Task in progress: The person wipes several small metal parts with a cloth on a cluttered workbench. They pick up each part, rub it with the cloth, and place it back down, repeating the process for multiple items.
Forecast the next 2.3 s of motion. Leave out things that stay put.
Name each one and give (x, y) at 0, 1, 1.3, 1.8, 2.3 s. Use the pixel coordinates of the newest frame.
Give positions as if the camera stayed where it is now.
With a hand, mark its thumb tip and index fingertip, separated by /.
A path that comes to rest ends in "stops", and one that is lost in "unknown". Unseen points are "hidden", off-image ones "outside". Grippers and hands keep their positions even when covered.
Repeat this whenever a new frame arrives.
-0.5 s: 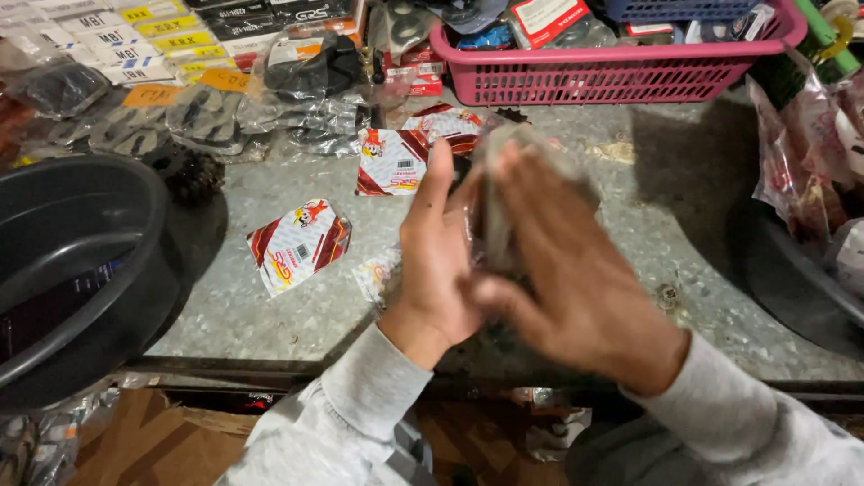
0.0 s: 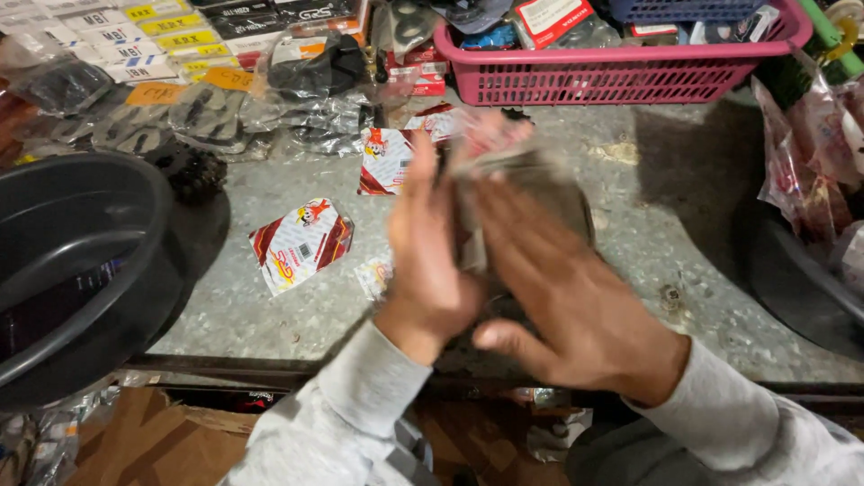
grey-brown cloth: (524, 203) (504, 192) (497, 203) (517, 186) (502, 207)
clear plastic packet with red print: (473, 155) (444, 141) (446, 155) (458, 149) (459, 156)
left hand: (419, 143)/(504, 120) (419, 171)/(389, 132) (392, 159)/(443, 116) (422, 152)/(493, 121) (414, 161)/(457, 109)
right hand: (482, 334)/(473, 200) (472, 350)/(454, 225) (495, 290)/(502, 171) (481, 350)/(459, 221) (494, 281)/(519, 164)

